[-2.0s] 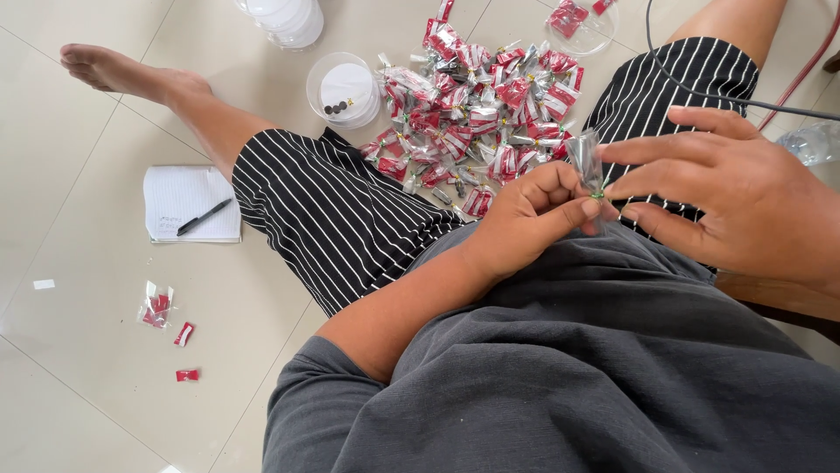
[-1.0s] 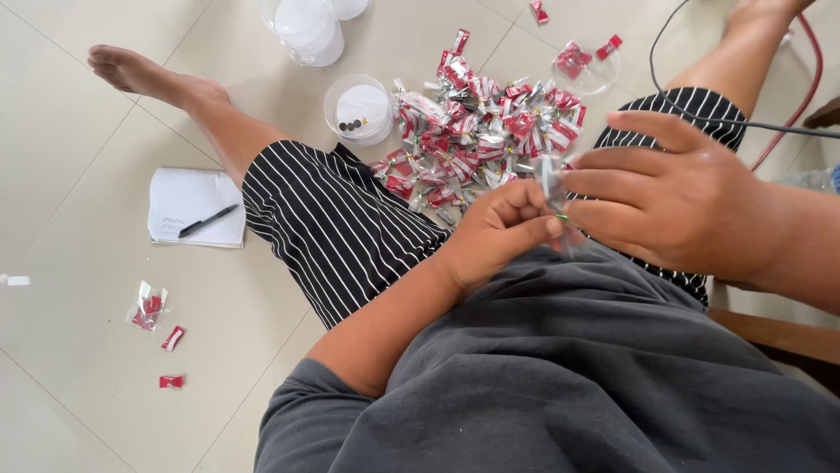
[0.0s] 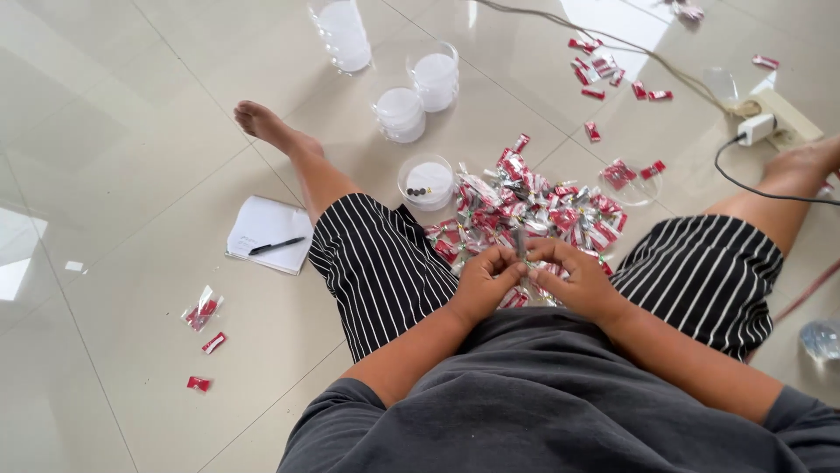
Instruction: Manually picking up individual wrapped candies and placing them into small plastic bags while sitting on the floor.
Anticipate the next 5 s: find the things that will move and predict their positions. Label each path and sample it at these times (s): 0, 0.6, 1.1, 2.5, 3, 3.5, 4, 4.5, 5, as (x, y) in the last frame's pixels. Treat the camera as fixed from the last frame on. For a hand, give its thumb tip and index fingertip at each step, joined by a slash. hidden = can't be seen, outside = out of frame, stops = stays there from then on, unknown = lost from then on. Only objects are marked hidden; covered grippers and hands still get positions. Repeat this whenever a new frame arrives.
small clear packet with dark contents and green tie: (521, 252) (528, 260) (537, 265) (524, 259) (537, 270) (539, 269) (523, 256) stops
right hand: (532, 278)/(532, 261) (540, 273)/(539, 271) (538, 271)/(538, 275) (533, 272)/(532, 271) (541, 274)/(536, 277) (537, 277)/(535, 279) (535, 276)/(531, 266) stops

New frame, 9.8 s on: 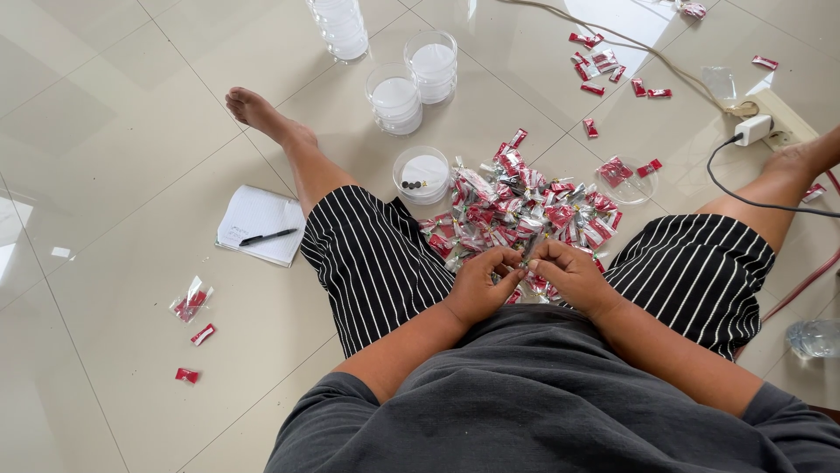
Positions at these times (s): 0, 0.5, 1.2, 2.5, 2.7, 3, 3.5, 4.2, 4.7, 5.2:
small clear packet with dark contents and green tie: (530, 254) (530, 259) (530, 254) (527, 267) (526, 260) (462, 204) (437, 121) stops
left hand: (525, 272)/(523, 260) (522, 269)/(523, 260) (516, 259)/(511, 245) (525, 279)/(525, 270) (525, 274)/(521, 268) (458, 203)/(456, 206) (418, 142)/(421, 142) (458, 146)/(456, 138) (476, 186)/(476, 175) (477, 191)/(478, 183)
right hand: (534, 268)/(537, 275) (531, 267)/(526, 268) (536, 262)/(541, 266) (535, 273)/(534, 276) (533, 266)/(531, 266) (536, 252)/(531, 249) (551, 238)/(540, 237) (543, 159)/(534, 150) (532, 178)/(533, 179) (538, 179)/(532, 176)

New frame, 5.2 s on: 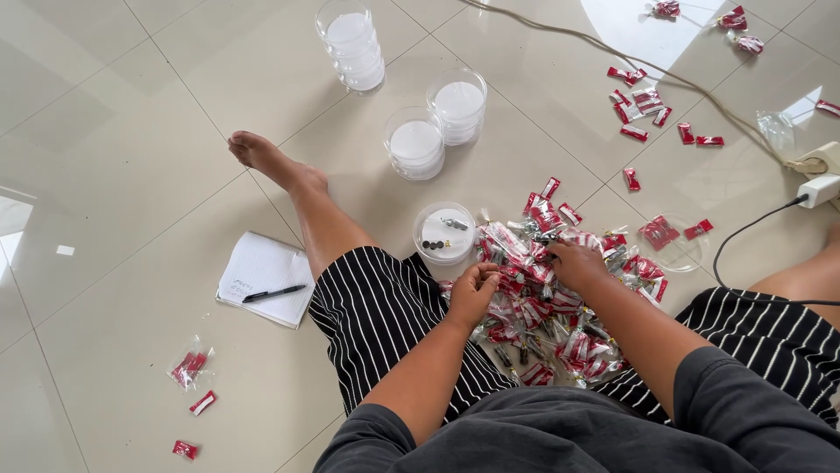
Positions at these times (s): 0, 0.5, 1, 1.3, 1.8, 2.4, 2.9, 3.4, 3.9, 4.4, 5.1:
small clear packet with dark contents and gold tie: (546, 243) (557, 253) (549, 301) (551, 328) (545, 332) (532, 309) (541, 319) (538, 330) (534, 329) stops
left hand: (496, 277)/(496, 267) (494, 278)/(494, 267) (528, 310)/(533, 288) (547, 342)/(556, 315) (544, 346)/(548, 307) (534, 325)/(530, 312) (533, 341)/(528, 327) (530, 351)/(526, 336) (533, 350)/(530, 327) (524, 343)/(526, 325) (524, 344)/(526, 327)
right hand: (555, 259)/(549, 252) (564, 268)/(552, 252) (570, 319)/(555, 301) (562, 332)/(554, 320) (553, 327)/(550, 312) (568, 303)/(547, 288) (541, 330)/(538, 318) (540, 340)/(540, 334) stops

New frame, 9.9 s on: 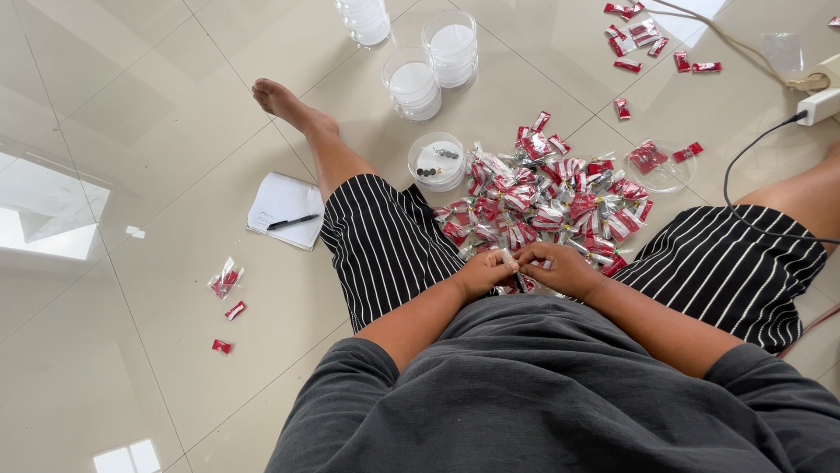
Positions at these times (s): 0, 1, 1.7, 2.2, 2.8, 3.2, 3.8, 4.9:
small clear packet with dark contents and gold tie: (513, 269) (512, 264) (519, 271) (523, 264) (517, 251) (527, 256) (515, 246) (529, 252)
right hand: (524, 271)/(521, 268) (524, 266)/(521, 265) (527, 267)/(530, 270) (528, 267)/(526, 270) (526, 261)/(525, 261) (525, 261)/(524, 263) (526, 263)/(524, 251) (532, 262)/(529, 259)

